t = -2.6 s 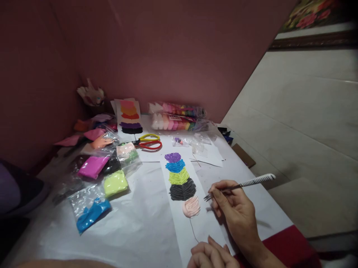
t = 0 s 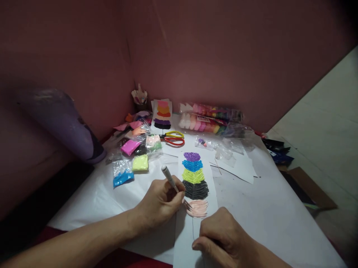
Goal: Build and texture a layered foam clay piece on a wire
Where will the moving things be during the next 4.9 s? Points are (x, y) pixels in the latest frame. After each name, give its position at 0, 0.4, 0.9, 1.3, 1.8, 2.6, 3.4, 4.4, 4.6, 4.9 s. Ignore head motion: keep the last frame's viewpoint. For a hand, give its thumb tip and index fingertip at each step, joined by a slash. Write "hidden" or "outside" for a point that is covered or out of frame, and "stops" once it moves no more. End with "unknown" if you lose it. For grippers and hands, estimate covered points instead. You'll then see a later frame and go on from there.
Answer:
metal fork with striped white handle: (175, 187) (171, 181) (169, 179) (168, 178) (172, 183) (171, 180) (166, 180) (174, 193) (173, 191) (170, 187)
left hand: (184, 193)/(183, 194) (182, 189)/(181, 188) (179, 185)/(177, 184) (176, 183)/(175, 182) (183, 186)/(182, 186) (181, 185)/(179, 185) (171, 182)/(175, 183) (183, 198)/(186, 201) (181, 195)/(183, 200) (177, 192)/(181, 195)

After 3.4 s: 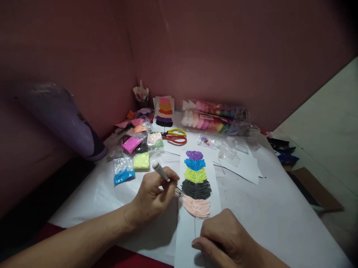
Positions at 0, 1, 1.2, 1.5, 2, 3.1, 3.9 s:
metal fork with striped white handle: (167, 179) (176, 193) (175, 191) (172, 187) (169, 189) (175, 195) (172, 192)
left hand: (173, 181)/(177, 182) (185, 198)/(188, 202) (183, 195)/(185, 201) (179, 192)/(183, 195) (175, 193)/(182, 194) (181, 200)/(188, 205) (175, 197)/(187, 197)
right hand: (197, 236)/(208, 254) (197, 245)/(208, 257) stops

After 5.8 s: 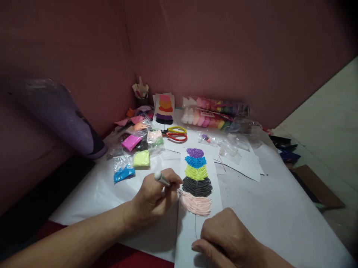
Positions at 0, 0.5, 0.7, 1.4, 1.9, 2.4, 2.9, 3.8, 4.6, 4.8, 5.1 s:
metal fork with striped white handle: (168, 184) (155, 188) (155, 189) (170, 206) (148, 172) stops
left hand: (174, 188)/(182, 189) (169, 190)/(180, 181) (170, 193)/(182, 186) (186, 201)/(201, 207) (165, 172)/(172, 171) (163, 166)/(170, 165) (164, 165)/(170, 164) (165, 166)/(170, 165) stops
right hand: (197, 241)/(211, 258) (200, 257)/(214, 267) (225, 236)/(225, 252) (223, 212)/(220, 226) (222, 206)/(215, 206) (224, 208)/(215, 210) (224, 205)/(215, 201) (210, 224)/(197, 221) (203, 218)/(191, 217) (200, 217)/(195, 222) (202, 217)/(194, 223)

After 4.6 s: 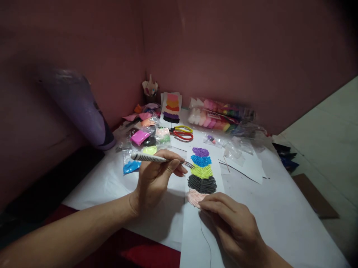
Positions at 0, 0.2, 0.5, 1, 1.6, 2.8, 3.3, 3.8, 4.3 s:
metal fork with striped white handle: (164, 160) (164, 160) (164, 161) (164, 161) (165, 160) (183, 184) (187, 187) (186, 185) (188, 184)
left hand: (179, 161)/(185, 159) (179, 161)/(185, 159) (180, 161)/(184, 160) (180, 161)/(184, 160) (179, 162)/(185, 161) (196, 191)/(196, 195) (198, 193)/(195, 200) (199, 189)/(193, 198) (199, 188)/(193, 199)
right hand: (211, 211)/(200, 209) (208, 210)/(203, 214) (210, 210)/(202, 215) (210, 211)/(202, 210) (209, 212)/(204, 218) (218, 197)/(221, 208) (215, 197)/(217, 207) stops

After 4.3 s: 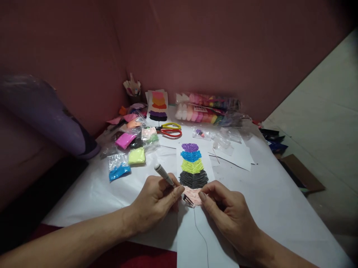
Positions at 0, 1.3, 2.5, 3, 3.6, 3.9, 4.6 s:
metal fork with striped white handle: (173, 184) (157, 190) (242, 192) (239, 218) (235, 214) (256, 219) (239, 212)
left hand: (184, 186)/(180, 198) (170, 191)/(173, 197) (195, 263)/(189, 254) (195, 258)/(188, 253) (197, 258)/(190, 252) (193, 252)/(188, 253) (194, 250)/(189, 253)
right hand: (201, 195)/(202, 202) (203, 194)/(203, 205) (209, 198)/(213, 208) (206, 211)/(206, 217) (206, 208)/(206, 216) (216, 204)/(219, 213) (209, 205)/(211, 217)

